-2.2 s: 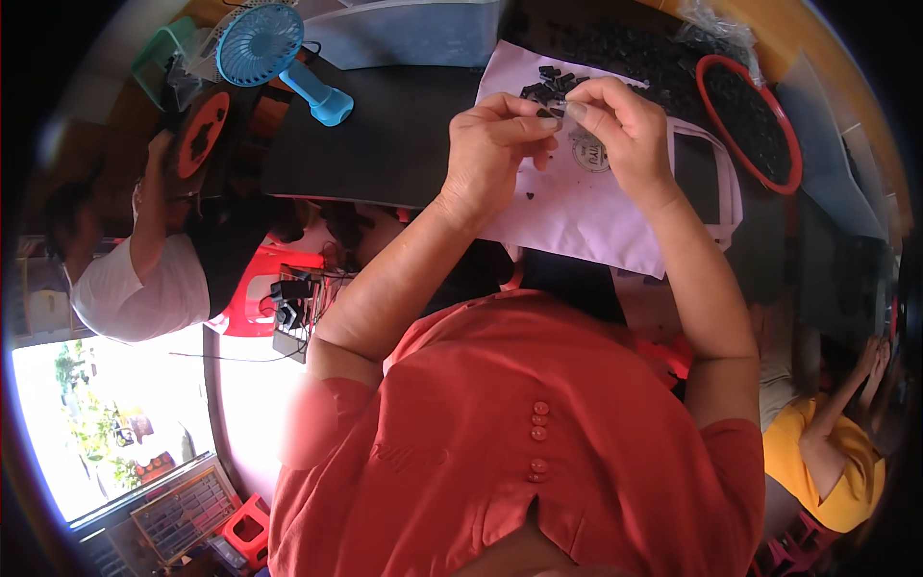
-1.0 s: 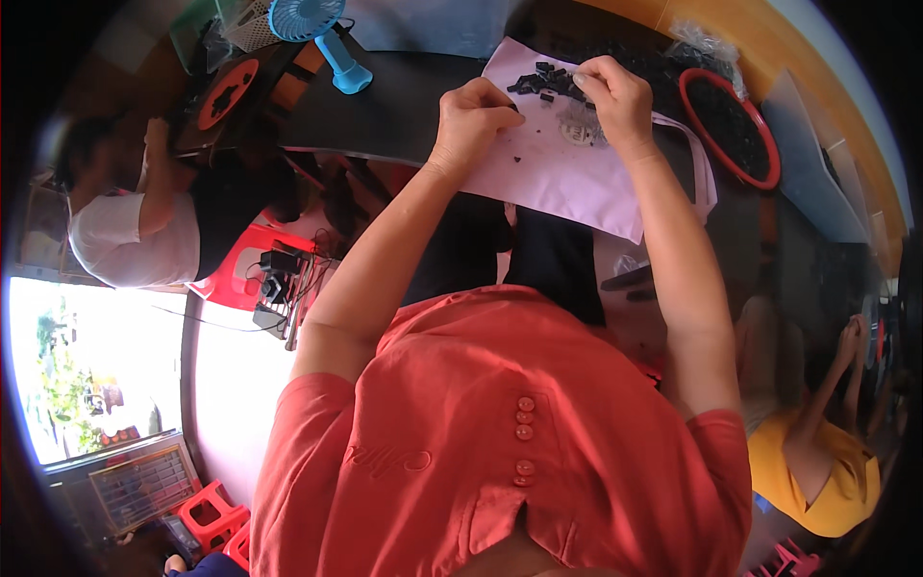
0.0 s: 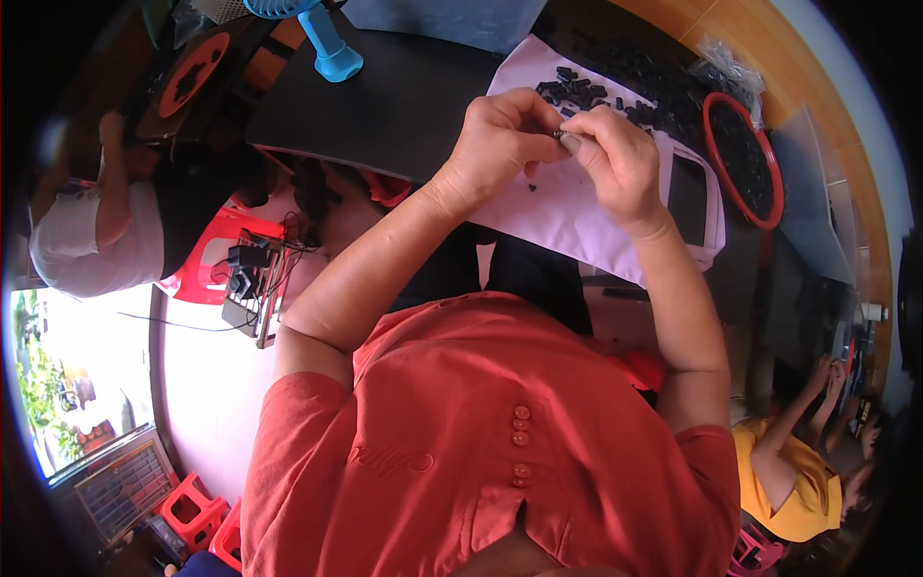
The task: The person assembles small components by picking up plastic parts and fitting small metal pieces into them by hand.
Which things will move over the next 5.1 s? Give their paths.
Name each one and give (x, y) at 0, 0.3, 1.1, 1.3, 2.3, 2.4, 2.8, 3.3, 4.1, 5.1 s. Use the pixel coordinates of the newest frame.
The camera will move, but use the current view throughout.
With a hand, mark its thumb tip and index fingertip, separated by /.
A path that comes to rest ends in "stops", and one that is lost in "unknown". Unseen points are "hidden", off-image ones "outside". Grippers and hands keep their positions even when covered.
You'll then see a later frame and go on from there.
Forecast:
small black plastic housing: (557, 134) (569, 130) (567, 130) (563, 124) (556, 143) (558, 145) (560, 151) (563, 160) (549, 146) (570, 119)
small black plastic insert: (564, 131) (581, 116) (574, 122) (583, 118) (619, 102) hidden hidden hidden hidden hidden
small black plastic insert: hidden hidden hidden hidden hidden hidden hidden hidden (612, 63) (579, 111)
left hand: (559, 150)/(554, 136) (569, 146)/(564, 132) (564, 134)/(566, 132) (558, 130)/(561, 127) (551, 151)/(554, 147) (551, 153)/(556, 148) (554, 159)/(558, 154) (556, 169)/(557, 159) (545, 155)/(549, 147) (561, 124)/(566, 120)
right hand: (570, 137)/(570, 129) (593, 123)/(594, 115) (589, 135)/(583, 122) (585, 137)/(574, 119) (628, 110)/(631, 103) (622, 116)/(625, 108) (620, 70)/(614, 63) (610, 75)/(601, 67) (614, 66)/(615, 58) (594, 110)/(588, 101)

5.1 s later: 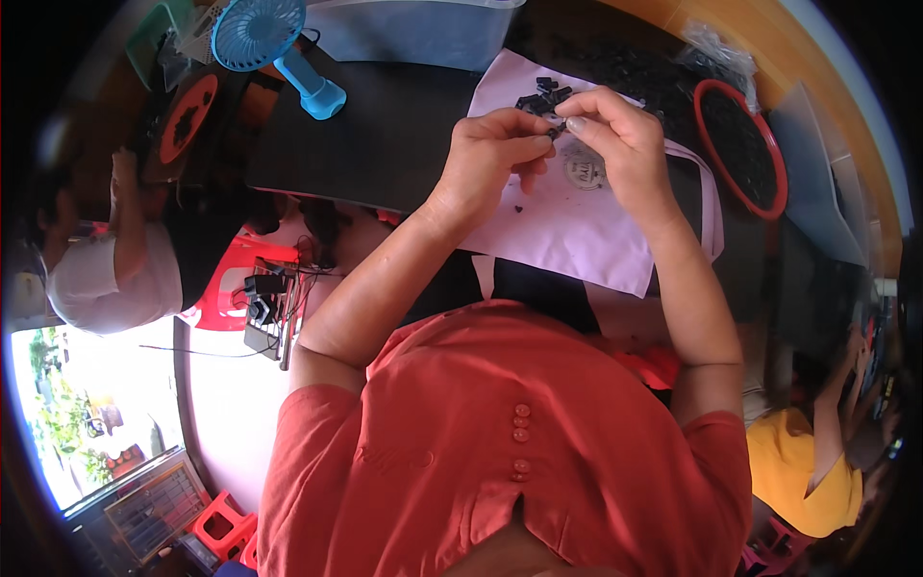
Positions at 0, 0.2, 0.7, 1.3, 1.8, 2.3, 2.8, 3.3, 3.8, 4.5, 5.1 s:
small black plastic housing: (552, 133) (554, 136) (553, 141) (554, 152) (547, 146) (550, 141) (555, 153) hidden hidden hidden hidden
small black plastic insert: (560, 124) (559, 127) (554, 132) (556, 146) (549, 142) (552, 137) (555, 148) hidden hidden hidden hidden
left hand: (543, 139)/(549, 134) (545, 143)/(549, 136) (549, 149)/(550, 144) (547, 153)/(550, 152) (539, 150)/(543, 150) (540, 139)/(545, 139) (547, 159)/(551, 162) (553, 163)/(551, 170) outside (541, 138)/(535, 129) (556, 131)/(546, 124)
right hand: (575, 122)/(567, 112) (571, 125)/(564, 115) (572, 131)/(560, 121) (577, 142)/(556, 130) (569, 144)/(553, 118) (557, 150)/(560, 123) (552, 166)/(563, 146) (541, 178)/(567, 163) (667, 82)/(672, 71) (610, 98)/(610, 88) (575, 117)/(568, 115)

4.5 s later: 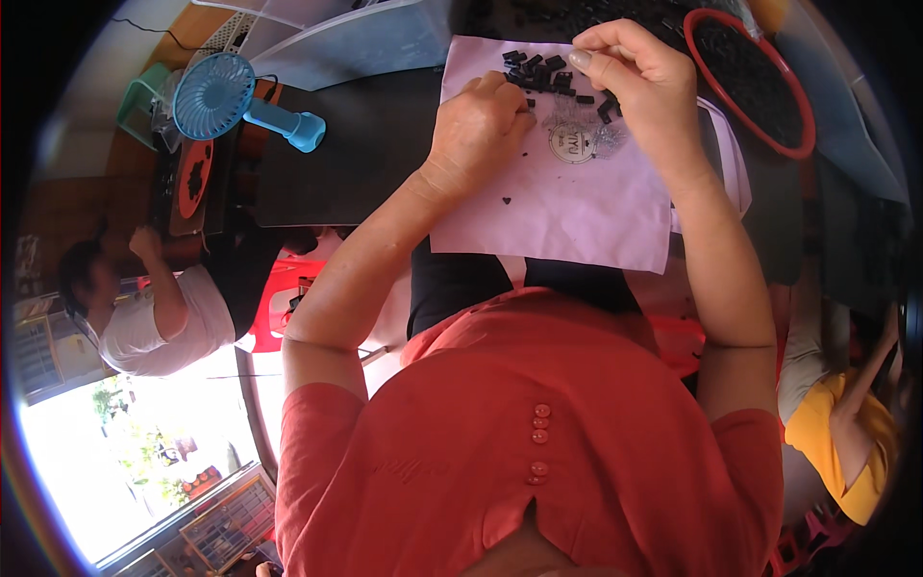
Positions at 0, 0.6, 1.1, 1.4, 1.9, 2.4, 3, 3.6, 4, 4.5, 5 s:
small black plastic housing: hidden (536, 94) (534, 101) (536, 100) (537, 100) (539, 99) (542, 110) (525, 118) (503, 115) stops
left hand: (526, 116)/(517, 108) (532, 106)/(520, 102) (531, 115)/(531, 115) (515, 114)/(520, 120) (526, 103)/(526, 92) (528, 104)/(534, 99) (540, 124)/(540, 114) (525, 129)/(528, 116) (501, 125)/(509, 111) (507, 129)/(513, 116) (508, 129)/(513, 116)
right hand: (578, 56)/(576, 45) (547, 87)/(540, 87) (542, 97)/(523, 87) (548, 104)/(526, 82) (563, 79)/(547, 56) (566, 81)/(546, 60) (550, 99)/(531, 76) (557, 87)/(553, 77) (644, 52)/(632, 39) (590, 68)/(576, 63) (586, 70)/(570, 67)

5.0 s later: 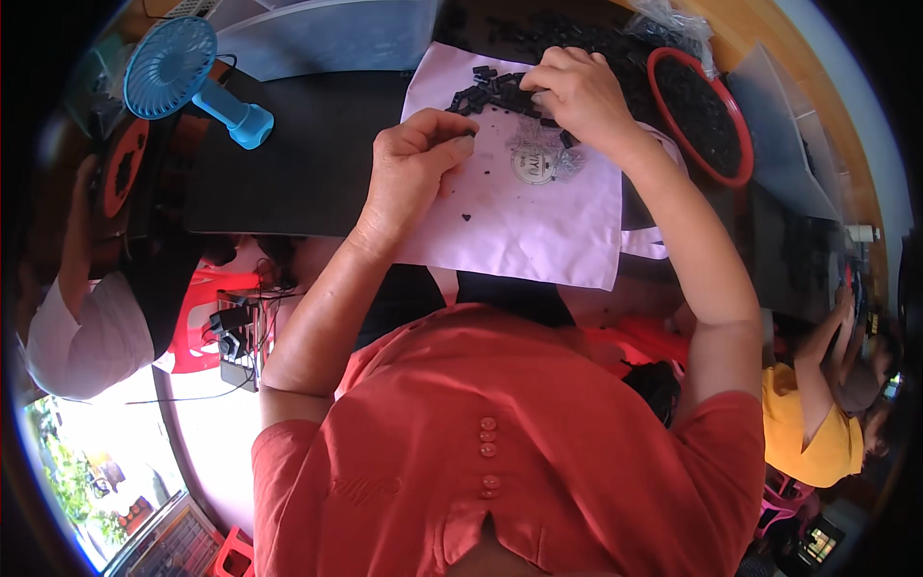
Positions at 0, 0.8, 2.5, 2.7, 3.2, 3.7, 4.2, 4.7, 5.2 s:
left hand: (469, 144)/(475, 131) (470, 136)/(476, 126) (461, 124)/(468, 130) (465, 126)/(472, 130) (474, 135)/(477, 138) (426, 38)/(426, 36) (523, 44)/(532, 36) (600, 102)/(610, 94) (561, 97)/(570, 89)
right hand: (546, 93)/(530, 88) (500, 118)/(490, 108) (482, 135)/(471, 108) (478, 136)/(470, 109) (475, 144)/(479, 126) (525, 83)/(548, 51) (633, 101)/(621, 91) (612, 153)/(603, 145) (614, 154)/(603, 146)

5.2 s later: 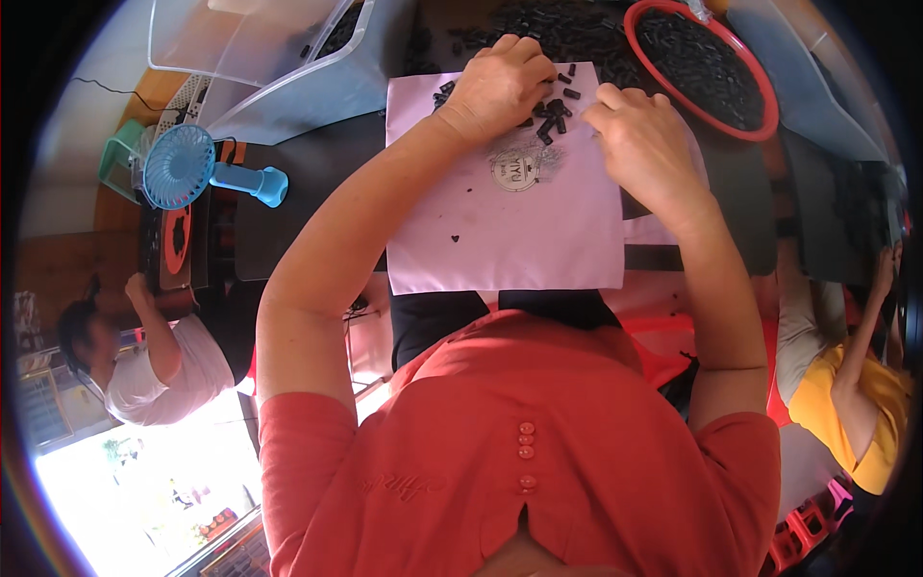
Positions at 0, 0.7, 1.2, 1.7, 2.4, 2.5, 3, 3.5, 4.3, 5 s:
small black plastic housing: hidden hidden hidden hidden (435, 175) (439, 172) (446, 170) (434, 172) (444, 178) (457, 176)
left hand: (544, 88)/(549, 77) (511, 121)/(528, 112) (512, 121)/(521, 110) (458, 163)/(451, 158) (433, 184)/(430, 172) (436, 184)/(435, 173) (435, 176)/(444, 166) (417, 170)/(425, 171) (444, 188)/(442, 180) (456, 187)/(457, 177)
right hand: (611, 134)/(599, 128) (606, 127)/(590, 115) (595, 122)/(576, 114) (590, 124)/(571, 116) (522, 140)/(496, 137) (493, 153)/(464, 151) (472, 166)/(451, 163) (485, 150)/(472, 147) (468, 167)/(456, 163) (463, 172)/(410, 172)

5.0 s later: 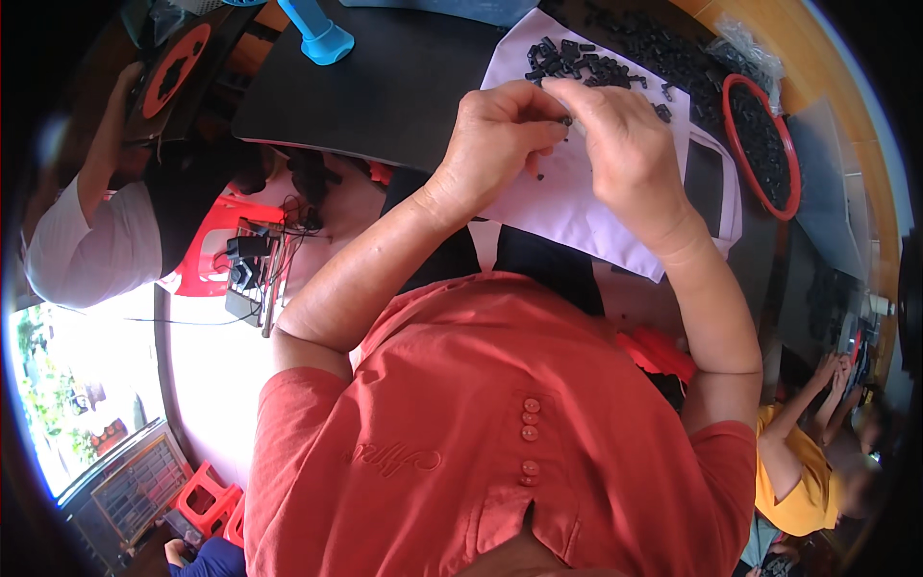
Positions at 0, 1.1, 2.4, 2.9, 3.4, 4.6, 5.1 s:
small black plastic insert: hidden hidden hidden hidden (595, 87) (569, 107) (566, 110)
right hand: (589, 121)/(555, 91) (574, 49)/(560, 46) (653, 93)/(645, 87) (627, 81)/(626, 78) (604, 89)/(592, 80) (576, 100)/(568, 97) (573, 103)/(572, 102)

